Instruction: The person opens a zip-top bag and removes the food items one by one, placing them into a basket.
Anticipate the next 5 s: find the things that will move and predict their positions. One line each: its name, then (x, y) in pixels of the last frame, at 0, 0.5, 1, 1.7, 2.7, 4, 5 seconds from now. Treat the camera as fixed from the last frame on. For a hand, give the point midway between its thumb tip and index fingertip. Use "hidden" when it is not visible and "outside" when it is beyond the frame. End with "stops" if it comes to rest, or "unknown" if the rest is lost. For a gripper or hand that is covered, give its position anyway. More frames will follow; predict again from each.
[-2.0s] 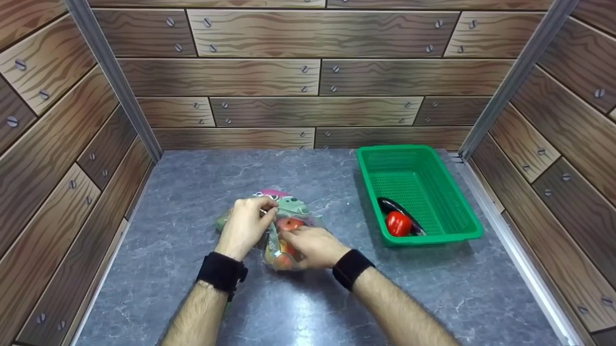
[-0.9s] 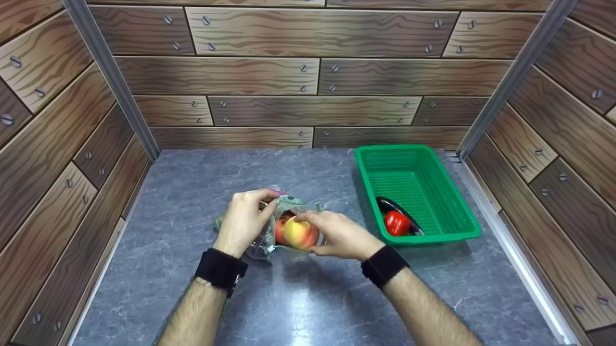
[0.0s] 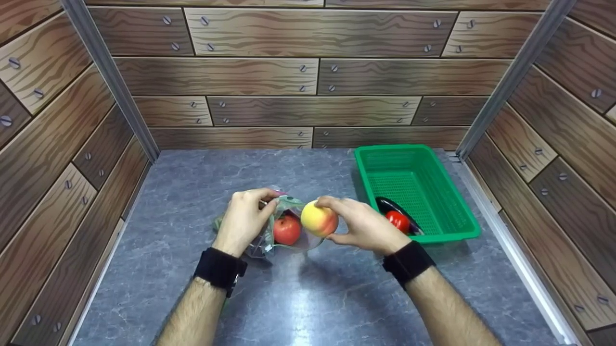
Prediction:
yellow-red peach: (320, 219) (332, 210) (351, 202) (385, 198) (422, 206) (431, 222) (434, 221)
right hand: (330, 226) (342, 218) (360, 209) (392, 204) (427, 210) (435, 224) (416, 203)

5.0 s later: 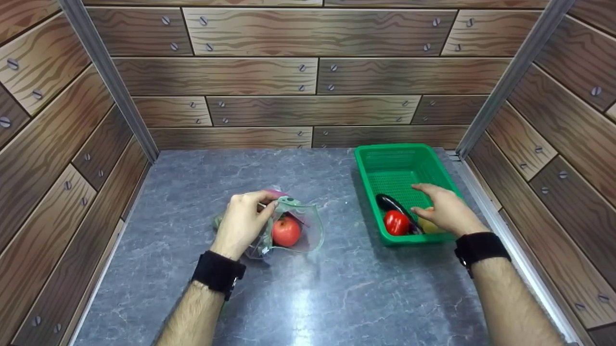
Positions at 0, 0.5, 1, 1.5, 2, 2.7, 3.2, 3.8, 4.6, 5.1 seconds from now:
right hand: (416, 202) (397, 198) (377, 203) (359, 209) (339, 220) (315, 234) (299, 237) (291, 238) stops

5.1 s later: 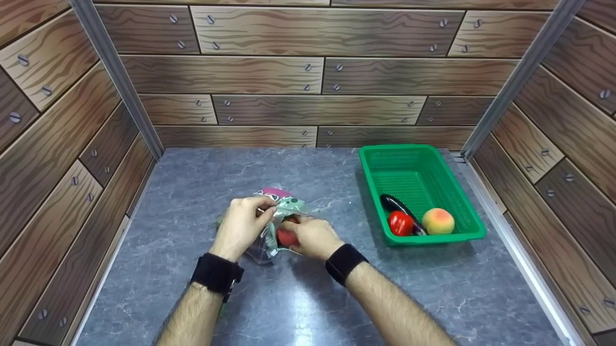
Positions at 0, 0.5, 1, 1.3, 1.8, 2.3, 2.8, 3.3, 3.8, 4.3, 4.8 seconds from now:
red apple: (288, 235) (294, 246) (297, 235) (299, 228) (302, 212) (299, 214) (315, 207) (339, 196) (368, 188) (394, 185) (406, 190)
left hand: (286, 211) (289, 214) (292, 206) (291, 199) (288, 191) stops
right hand: (294, 240) (295, 246) (299, 242) (304, 235) (310, 222) (306, 224) (322, 216) (344, 207) (372, 197) (395, 192) (406, 194)

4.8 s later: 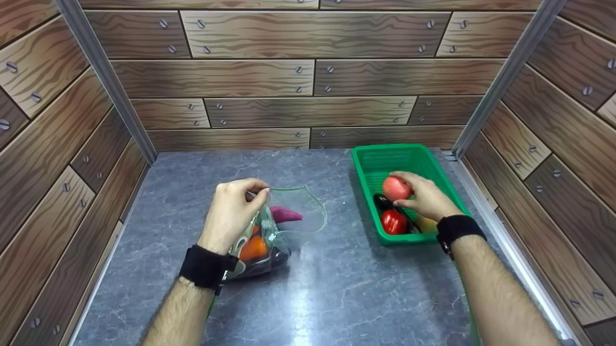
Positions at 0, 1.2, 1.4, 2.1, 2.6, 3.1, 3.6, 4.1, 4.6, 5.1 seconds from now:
red apple: (398, 188) (407, 201) stops
right hand: (399, 193) (410, 204) (410, 205) (404, 191) (384, 183) (361, 184) (340, 191) (320, 206) (305, 215) (299, 225)

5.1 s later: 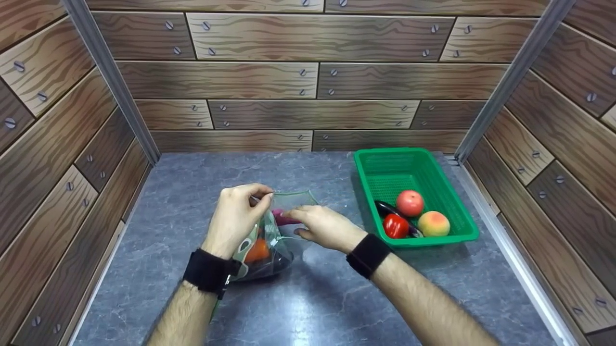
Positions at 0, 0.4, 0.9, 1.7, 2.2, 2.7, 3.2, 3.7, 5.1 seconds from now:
right hand: (300, 227) (305, 228) (297, 230) (302, 226) (308, 227) (306, 223) (304, 218) (304, 220) (326, 204)

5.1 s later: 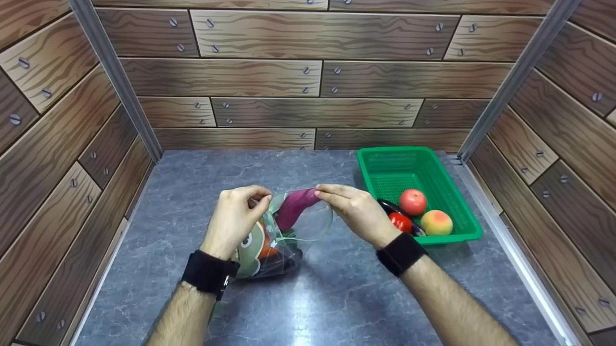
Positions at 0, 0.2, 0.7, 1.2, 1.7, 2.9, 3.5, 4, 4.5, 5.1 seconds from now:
long magenta sweet potato: (294, 205) (295, 204) (304, 194) (331, 170) (365, 153) (412, 168) (400, 183) (397, 186) (397, 190) (394, 195)
right hand: (330, 203) (334, 201) (348, 192) (382, 170) (413, 158) (449, 169) (428, 181) (426, 186) (426, 196) (417, 214)

